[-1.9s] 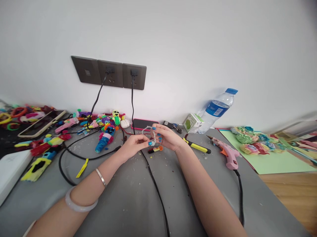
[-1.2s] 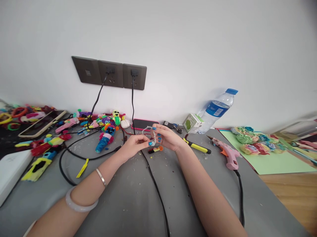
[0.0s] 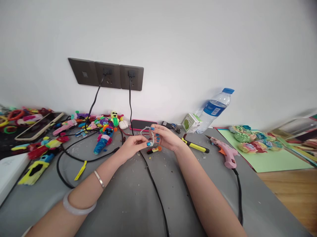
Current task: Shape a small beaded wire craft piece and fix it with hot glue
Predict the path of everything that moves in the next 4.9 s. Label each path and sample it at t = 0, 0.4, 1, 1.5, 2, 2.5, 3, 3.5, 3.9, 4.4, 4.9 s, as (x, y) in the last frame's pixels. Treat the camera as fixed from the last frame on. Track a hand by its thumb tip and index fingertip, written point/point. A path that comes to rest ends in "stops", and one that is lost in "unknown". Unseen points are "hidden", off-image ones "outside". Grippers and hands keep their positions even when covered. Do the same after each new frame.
grey fuzzy wire craft piece: (149, 134) (149, 133) (149, 132) (147, 129) (146, 127) (146, 129) (145, 128) (145, 129) (145, 129) (147, 131) (147, 132)
left hand: (151, 143)/(149, 146) (152, 142)/(150, 146) (151, 141)/(149, 144) (146, 135)/(144, 136) (140, 130)/(138, 135) (143, 132)/(141, 131) (142, 131)/(140, 131) (140, 130)/(139, 131) (143, 132)/(141, 133) (147, 137)/(143, 141) (149, 140)/(145, 143)
right hand: (150, 129)/(155, 132) (150, 129)/(155, 132) (151, 128)/(155, 131) (154, 124)/(157, 128) (155, 123)/(158, 126) (153, 124)/(155, 127) (152, 125)/(155, 128) (152, 125)/(156, 128) (152, 126)/(155, 128) (152, 125)/(156, 128) (151, 128)/(155, 130)

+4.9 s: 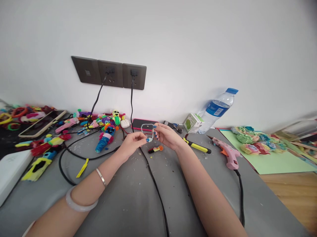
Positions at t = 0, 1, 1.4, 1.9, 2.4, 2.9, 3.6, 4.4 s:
left hand: (150, 139)/(146, 142) (144, 130)/(143, 130) (143, 129)/(141, 129) (146, 132)/(144, 134) (148, 137)/(147, 138) (149, 135)/(148, 137) (150, 137)/(147, 139) (146, 131)/(144, 134)

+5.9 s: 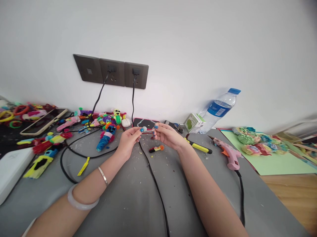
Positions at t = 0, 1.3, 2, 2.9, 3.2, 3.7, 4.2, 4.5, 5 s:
grey fuzzy wire craft piece: (147, 127) (146, 125) (145, 129) (149, 132) (148, 132) (152, 135) (155, 141) (156, 143) (158, 150)
left hand: (145, 129)/(143, 129) (145, 129)/(141, 132) (144, 128)/(137, 135) (147, 130)/(146, 134) (145, 130)/(144, 132) (146, 134)/(145, 136) (150, 138)/(148, 141) (152, 142)/(150, 144) (157, 149)/(154, 151)
right hand: (154, 127)/(156, 129) (152, 127)/(153, 121) (152, 128)/(152, 130) (154, 130)/(154, 132) (153, 131)/(154, 132) (156, 133)/(155, 134) (156, 135)/(156, 137) (157, 138)/(158, 139) (157, 144)/(159, 144)

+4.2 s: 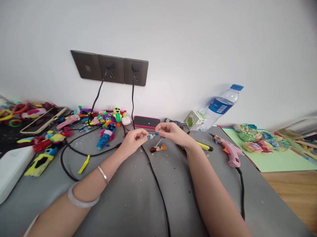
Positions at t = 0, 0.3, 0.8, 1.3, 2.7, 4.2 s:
grey fuzzy wire craft piece: (156, 138) (157, 140) (158, 148) (156, 133) (153, 135) (154, 138)
left hand: (150, 136)/(148, 139) (153, 139)/(151, 142) (158, 146)/(154, 149) (151, 131)/(149, 136) (150, 131)/(148, 135) (152, 135)/(151, 136)
right hand: (156, 133)/(156, 135) (158, 136)/(158, 137) (157, 142)/(159, 142) (159, 129)/(160, 130) (156, 132)/(158, 132) (156, 134)/(157, 134)

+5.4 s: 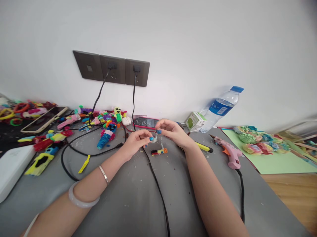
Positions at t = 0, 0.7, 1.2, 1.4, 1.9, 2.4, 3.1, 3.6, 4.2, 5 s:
grey fuzzy wire craft piece: (157, 138) (157, 139) (157, 140) (156, 142) (156, 144) (156, 143) (151, 129) (151, 132) stops
left hand: (155, 138)/(152, 139) (155, 139)/(152, 140) (156, 141)/(153, 141) (157, 141)/(154, 142) (158, 143)/(155, 144) (157, 142)/(155, 143) (150, 132)/(147, 132) stops

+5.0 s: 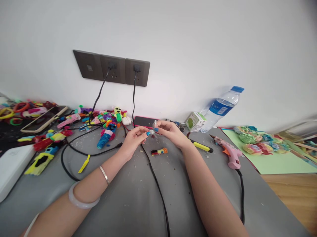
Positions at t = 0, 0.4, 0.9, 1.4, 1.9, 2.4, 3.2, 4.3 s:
left hand: (151, 132)/(149, 132) (151, 132)/(148, 133) (151, 132)/(149, 133) (150, 132)/(148, 133) (150, 135)/(149, 135) (152, 136)/(150, 136) (156, 141)/(154, 141) (157, 142)/(155, 143)
right hand: (155, 129)/(155, 131) (154, 129)/(155, 131) (158, 123)/(155, 122) (159, 122)/(152, 126) (161, 118)/(154, 125) (158, 125)/(154, 121) (158, 127)/(157, 126) (159, 126)/(157, 124)

